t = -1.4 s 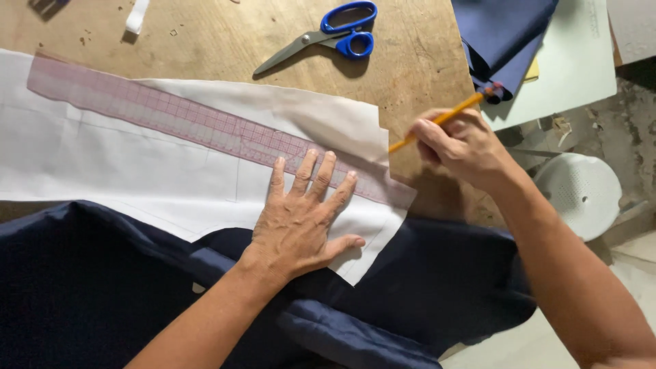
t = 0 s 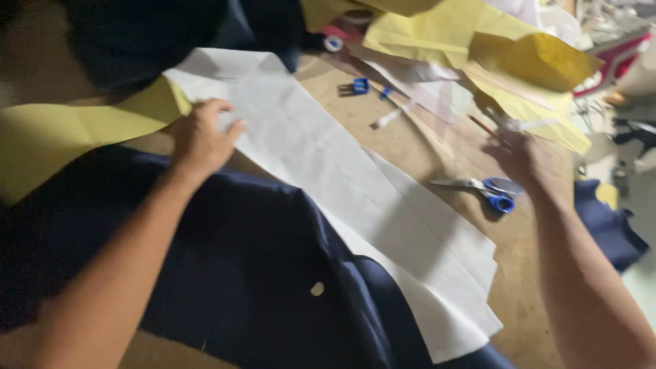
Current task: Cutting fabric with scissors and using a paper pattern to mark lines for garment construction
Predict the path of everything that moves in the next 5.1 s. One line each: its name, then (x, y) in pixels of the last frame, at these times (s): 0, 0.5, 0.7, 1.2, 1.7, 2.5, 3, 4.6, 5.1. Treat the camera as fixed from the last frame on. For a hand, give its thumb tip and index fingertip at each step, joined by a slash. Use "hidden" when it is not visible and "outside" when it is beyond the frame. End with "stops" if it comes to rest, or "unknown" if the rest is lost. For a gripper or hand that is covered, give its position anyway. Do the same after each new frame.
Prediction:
orange pencil: (490, 131) (439, 167) stops
white garment pattern piece: (343, 190) (350, 200) (373, 201) (355, 191) (354, 152) (322, 135) (322, 135) (462, 160) (486, 124)
large navy satin fabric: (246, 261) (246, 261) (246, 261) (246, 261) (326, 298) (293, 272) (288, 265) (305, 269) (305, 269)
left hand: (245, 125)/(234, 110) (317, 134)/(310, 105) (349, 235)/(350, 214) (429, 291)/(429, 293) (393, 173)/(376, 146) (257, 251)/(245, 208) (154, 189)/(128, 167) (343, 165)/(309, 130) (267, 132)/(269, 142)
right hand: (486, 147)/(493, 143) (492, 223)/(495, 213) outside/(577, 368) outside (551, 361)/(558, 352) (490, 299)/(512, 279) (503, 296)/(539, 280) unknown

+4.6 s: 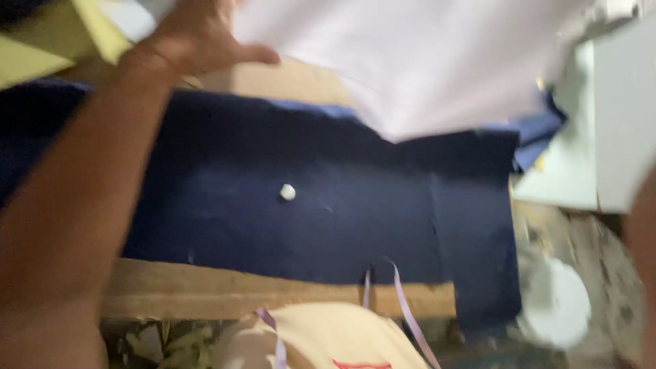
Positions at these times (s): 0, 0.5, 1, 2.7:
white garment pattern piece: (400, 56) (414, 5) (283, 221) hidden
left hand: (278, 63)/(234, 33) (179, 20)/(188, 42) (149, 172)/(144, 179) (278, 307)/(267, 314)

